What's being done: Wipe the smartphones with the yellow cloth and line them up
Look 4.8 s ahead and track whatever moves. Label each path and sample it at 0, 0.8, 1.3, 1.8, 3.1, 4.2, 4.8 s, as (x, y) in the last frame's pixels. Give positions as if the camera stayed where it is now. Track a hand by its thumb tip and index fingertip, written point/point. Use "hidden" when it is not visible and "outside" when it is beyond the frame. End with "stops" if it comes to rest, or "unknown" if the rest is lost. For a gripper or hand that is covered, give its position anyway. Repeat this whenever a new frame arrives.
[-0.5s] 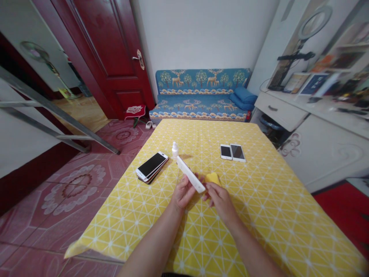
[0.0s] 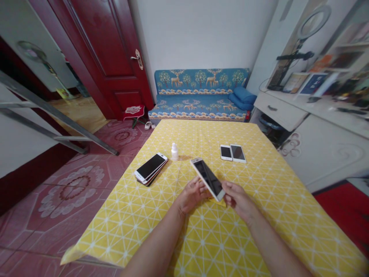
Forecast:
large white smartphone: (208, 179) (250, 155) stops
yellow cloth: (222, 202) (222, 202) (222, 202) (222, 202) (215, 187) (229, 186) (227, 180)
white smartphone with pink back: (151, 166) (151, 166) (151, 166) (151, 166) (155, 162) (192, 172) (205, 182)
left hand: (200, 185)/(206, 175) (201, 182)/(208, 175) (201, 182)/(207, 176) (201, 182)/(207, 176) (153, 170)/(147, 155) (193, 173)/(193, 170) (196, 177)/(214, 182)
right hand: (222, 183)/(221, 188) (258, 160)/(260, 162) (222, 159)/(222, 153) (226, 159)/(223, 152) (209, 191)/(207, 189) (233, 178)/(231, 180) (229, 177)/(227, 174)

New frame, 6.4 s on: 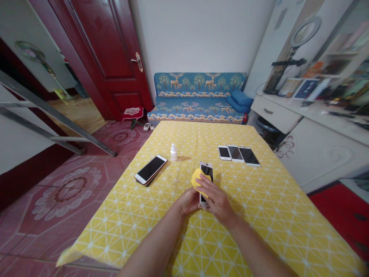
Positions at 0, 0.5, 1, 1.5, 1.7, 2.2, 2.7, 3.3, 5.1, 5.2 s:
yellow cloth: (199, 181) (198, 192) (200, 190) (203, 171) (207, 165) (202, 187) (207, 184) (218, 170) (187, 194) (187, 195)
white smartphone with pink back: (206, 184) (201, 178) (198, 176) (206, 186) (206, 187) (201, 178) (203, 180) (207, 190) (191, 178) (189, 177)
left hand: (204, 186)/(210, 190) (197, 179)/(209, 185) (193, 175)/(210, 180) (200, 180)/(212, 186) (199, 181)/(212, 185) (194, 178)/(204, 182) (196, 179)/(204, 178) (204, 187)/(211, 186) (186, 178)/(197, 177) (181, 172)/(199, 174)
right hand: (205, 195)/(195, 188) (205, 208)/(193, 200) (207, 205)/(197, 194) (205, 187)/(199, 173) (209, 180)/(204, 166) (208, 204)/(197, 192) (216, 202)/(209, 188) (223, 174)/(217, 165) (190, 212)/(180, 199) (191, 215)/(181, 201)

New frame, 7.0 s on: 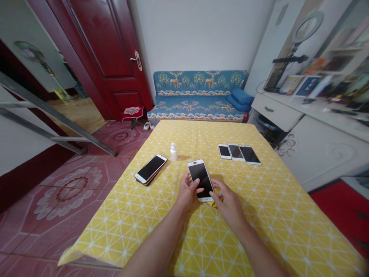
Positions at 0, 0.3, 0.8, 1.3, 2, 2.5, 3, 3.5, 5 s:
white smartphone with pink back: (201, 180) (209, 185) (231, 176) (229, 173) (237, 171) (258, 181) (243, 181) (231, 171) (219, 165)
right hand: (212, 193)/(210, 181) (216, 189)/(216, 191) (238, 177)/(237, 175) (224, 184)/(225, 174) (232, 181)/(234, 172) (252, 191)/(254, 181) (241, 192)/(240, 180) (227, 182)/(228, 172) (218, 177)/(218, 167)

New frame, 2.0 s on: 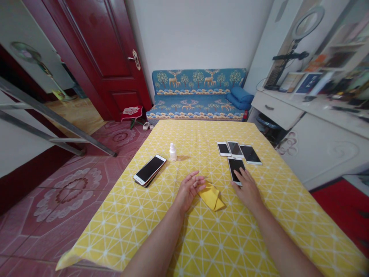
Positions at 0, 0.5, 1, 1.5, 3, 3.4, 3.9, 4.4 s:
white smartphone with pink back: (238, 171) (259, 181) (244, 181) (231, 171) (219, 165) (230, 168) (273, 179) (267, 159)
right hand: (232, 181)/(235, 172) (253, 191)/(255, 181) (242, 192)/(241, 181) (227, 183)/(229, 172) (219, 177)/(218, 167) (228, 179)/(228, 169) (265, 189)/(268, 180) (264, 167)/(264, 160)

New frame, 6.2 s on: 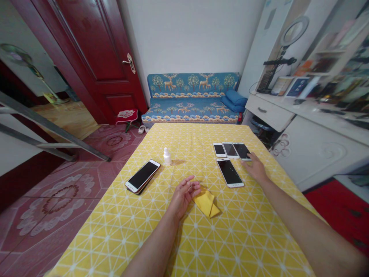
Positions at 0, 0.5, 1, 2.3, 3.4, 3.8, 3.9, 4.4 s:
yellow cloth: (207, 204) (207, 204) (207, 204) (200, 197) (210, 200) stops
white smartphone in red case: (143, 175) (143, 175) (143, 175) (145, 172) (185, 180) stops
left hand: (193, 182)/(194, 178) (193, 183)/(194, 178) (191, 183)/(191, 177) (145, 181)/(133, 164) (187, 182)/(187, 179) (188, 182)/(187, 178) (189, 183)/(188, 178) (186, 180)/(188, 177)
right hand: (242, 161)/(245, 155) (228, 187)/(221, 178) (215, 190)/(210, 184) (199, 201)/(194, 197) (218, 183)/(221, 174) (220, 179)/(223, 171) (220, 179)/(223, 171) (214, 184)/(215, 175)

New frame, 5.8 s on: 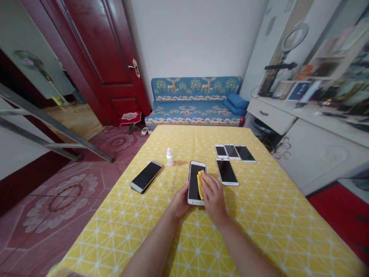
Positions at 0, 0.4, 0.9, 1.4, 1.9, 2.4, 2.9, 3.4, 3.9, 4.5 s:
yellow cloth: (201, 183) (207, 174) (186, 199) (195, 171) (198, 196) (205, 185) (209, 169) (212, 175) (186, 201) (201, 184)
white smartphone in red case: (197, 183) (200, 186) (197, 179) (195, 191) (191, 181) (196, 185) (202, 194) (199, 193) (194, 178) (194, 189)
left hand: (191, 180)/(199, 181) (194, 183)/(201, 185) (185, 178)/(197, 192) (191, 180)/(200, 182) (183, 178)/(195, 182) (190, 181)/(201, 185) (195, 187)/(205, 192) (195, 188)/(197, 190) (190, 183)/(191, 189) (196, 188)/(201, 188)
right hand: (204, 188)/(199, 176) (209, 173)/(205, 167) (192, 205)/(182, 200) (200, 175)/(190, 171) (202, 197)/(194, 191) (210, 183)/(203, 176) (212, 168)/(204, 167) (216, 173)/(210, 167) (195, 206)/(186, 200) (205, 183)/(200, 177)

